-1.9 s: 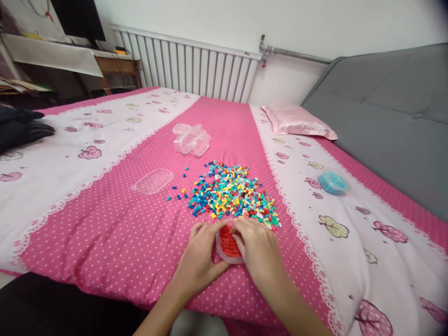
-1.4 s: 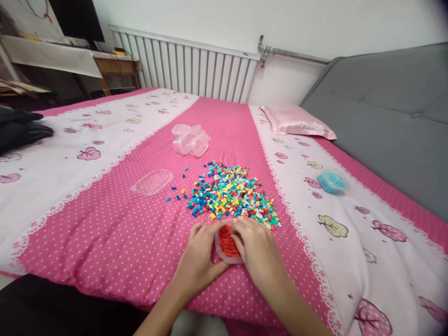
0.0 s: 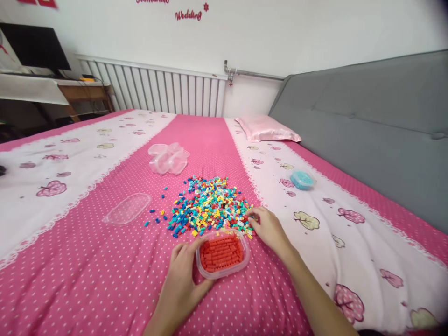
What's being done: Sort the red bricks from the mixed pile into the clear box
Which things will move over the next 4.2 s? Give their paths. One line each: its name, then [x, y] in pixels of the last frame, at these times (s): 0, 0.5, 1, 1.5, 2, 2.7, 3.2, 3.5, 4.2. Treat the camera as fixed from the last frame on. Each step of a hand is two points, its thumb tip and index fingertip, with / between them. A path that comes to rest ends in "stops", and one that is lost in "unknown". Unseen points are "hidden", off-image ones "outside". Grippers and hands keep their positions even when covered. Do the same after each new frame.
right hand: [251, 218]/[245, 217] [252, 218]/[248, 215] [231, 222]/[229, 206] [235, 211]/[235, 203] [231, 204]/[233, 204] [236, 205]/[229, 206] [237, 211]/[232, 212] [237, 212]/[231, 209] [229, 244]/[220, 248]

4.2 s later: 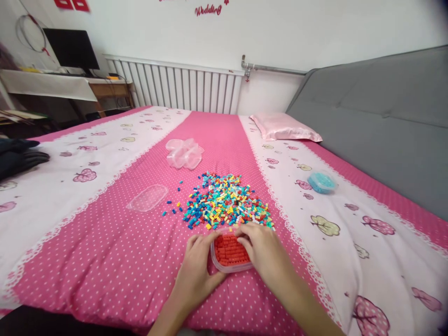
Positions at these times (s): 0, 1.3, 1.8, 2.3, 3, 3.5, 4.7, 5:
right hand: [243, 239]/[234, 241] [240, 240]/[231, 248] [239, 240]/[232, 245] [256, 224]/[252, 227] [263, 205]/[255, 202] [247, 202]/[240, 199] [248, 204]/[244, 203] [253, 203]/[245, 203]

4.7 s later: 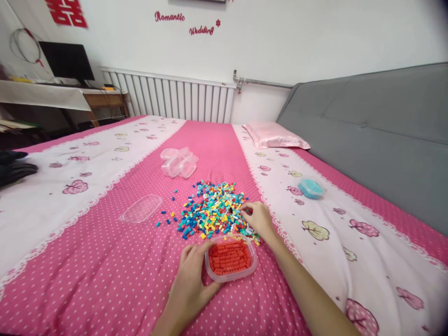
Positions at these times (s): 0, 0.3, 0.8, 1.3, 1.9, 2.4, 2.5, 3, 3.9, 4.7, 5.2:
small red brick: [242, 211] [243, 212] [243, 232] hidden hidden hidden hidden hidden hidden hidden hidden
left hand: [215, 273]/[216, 244] [215, 273]/[216, 244] [217, 274]/[216, 244] [219, 273]/[218, 244] [220, 275]/[217, 245] [222, 274]/[218, 244] [221, 274]/[218, 244] [220, 275]/[218, 244] [221, 274]/[219, 245] [220, 276]/[222, 255] [220, 274]/[222, 246]
right hand: [242, 211]/[238, 211] [248, 211]/[240, 211] [247, 232]/[241, 230] [237, 245]/[231, 249] [237, 248]/[231, 248] [238, 247]/[231, 249] [238, 248]/[231, 250] [237, 248]/[231, 251] [238, 247]/[232, 253] [239, 248]/[234, 253] [228, 252]/[217, 255]

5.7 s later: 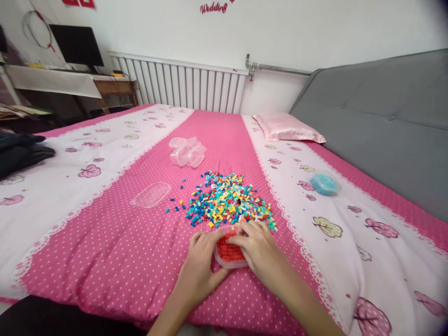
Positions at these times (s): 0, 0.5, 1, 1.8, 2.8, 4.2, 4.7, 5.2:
left hand: [228, 261]/[230, 234] [224, 261]/[225, 231] [223, 258]/[219, 228] [206, 198]/[211, 198] [203, 196]/[206, 198] [231, 247]/[238, 237] stops
right hand: [235, 241]/[225, 245] [243, 233]/[232, 234] [239, 268]/[235, 225] [239, 269]/[230, 221] [238, 271]/[231, 218] [245, 228]/[240, 233] [248, 231]/[240, 233] [244, 228]/[240, 232]

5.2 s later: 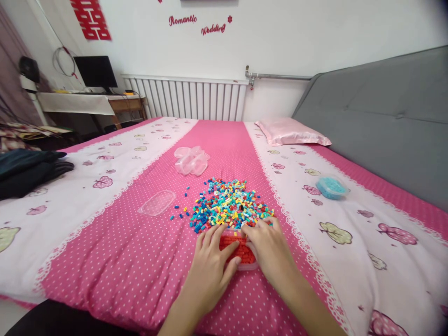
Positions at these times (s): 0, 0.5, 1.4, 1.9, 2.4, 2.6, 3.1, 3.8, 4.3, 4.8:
left hand: [235, 256]/[241, 246] [235, 255]/[240, 244] [235, 255]/[246, 248] [237, 256]/[246, 249] [236, 255]/[246, 247] [235, 256]/[243, 246] [235, 256]/[244, 242] [233, 258]/[234, 245] [234, 257]/[233, 243] [232, 256]/[231, 243]
right hand: [246, 235]/[242, 239] [248, 236]/[241, 239] [245, 237]/[242, 239] [243, 237]/[240, 241] [244, 235]/[240, 238] [244, 236]/[239, 240] [258, 235]/[249, 245] [256, 236]/[246, 245] [259, 234]/[248, 242] [249, 239]/[243, 244]

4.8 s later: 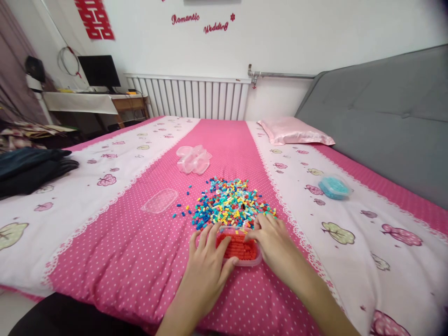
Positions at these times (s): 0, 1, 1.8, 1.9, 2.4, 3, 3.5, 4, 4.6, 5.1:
small red brick: hidden hidden hidden hidden hidden [197, 203] [225, 227] [230, 236] [232, 241] [225, 248]
left hand: [233, 254]/[232, 240] [230, 253]/[231, 241] [197, 213]/[200, 209] [194, 206]/[196, 206] [200, 209]/[200, 209] [196, 204]/[200, 202] [222, 225]/[222, 227] [227, 232]/[227, 235] [230, 263]/[214, 221] [233, 268]/[219, 227]
right hand: [251, 237]/[244, 242] [250, 236]/[241, 242] [255, 230]/[243, 232] [256, 229]/[243, 229] [255, 231]/[242, 232] [254, 231]/[242, 233] [246, 228]/[238, 230] [234, 237]/[229, 239] [240, 243]/[232, 243] [229, 249]/[222, 249]

